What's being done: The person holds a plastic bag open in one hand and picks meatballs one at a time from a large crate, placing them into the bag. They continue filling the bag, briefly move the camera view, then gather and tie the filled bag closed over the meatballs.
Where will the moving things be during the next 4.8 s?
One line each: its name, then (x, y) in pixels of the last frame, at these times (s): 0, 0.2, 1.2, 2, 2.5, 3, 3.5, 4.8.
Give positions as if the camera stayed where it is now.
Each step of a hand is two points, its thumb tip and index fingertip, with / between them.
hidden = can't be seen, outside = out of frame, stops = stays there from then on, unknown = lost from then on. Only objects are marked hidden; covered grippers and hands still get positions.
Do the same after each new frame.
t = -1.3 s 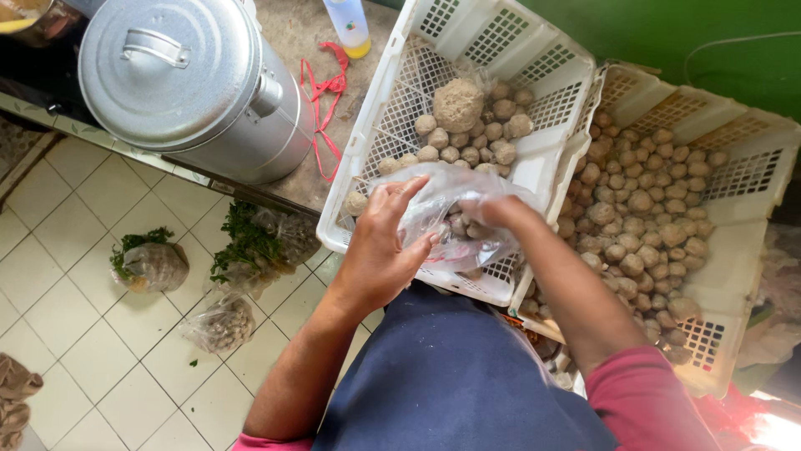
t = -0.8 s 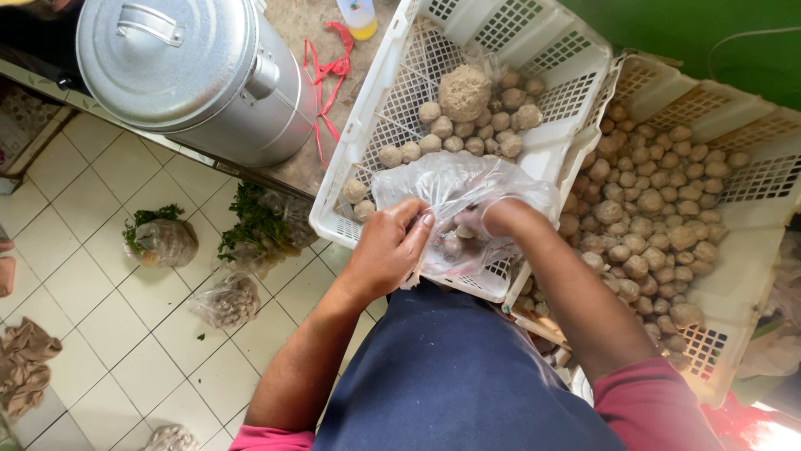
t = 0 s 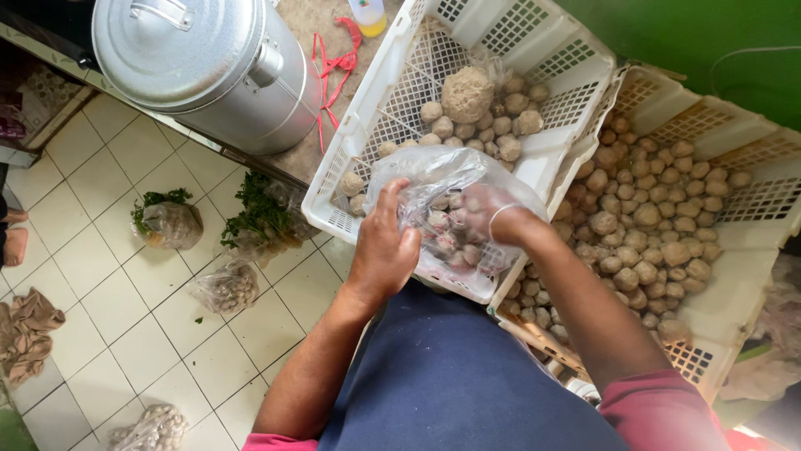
left hand: (410, 224)/(405, 178) (414, 219)/(416, 185) (417, 213)/(432, 192) (403, 221)/(419, 203) (401, 213)/(416, 194) (404, 211)/(419, 193) (405, 214)/(420, 197) (401, 217)/(417, 200)
right hand: (461, 204)/(464, 207) (459, 194)/(457, 188) (454, 241)/(460, 208) (468, 239)/(468, 233) (458, 219)/(459, 219) (456, 229)/(454, 208) (472, 236)/(474, 225) (463, 199)/(463, 195)

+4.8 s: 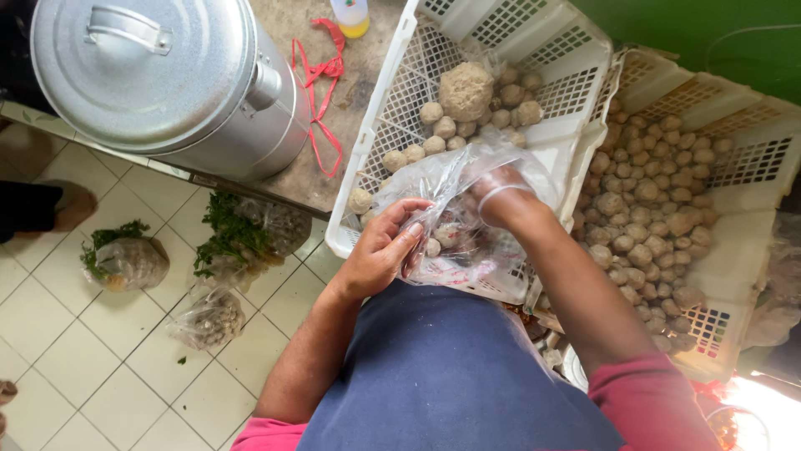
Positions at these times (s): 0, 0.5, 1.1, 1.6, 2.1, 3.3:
left hand: (420, 230)/(432, 209) (409, 231)/(419, 210) (408, 219)/(414, 199) (403, 218)/(407, 197) (427, 214)/(435, 195) (426, 228)/(435, 209)
right hand: (464, 197)/(462, 192) (461, 196)/(457, 188) (453, 204)/(445, 182) (430, 232)/(423, 220) (451, 215)/(451, 199) (422, 264)/(416, 262)

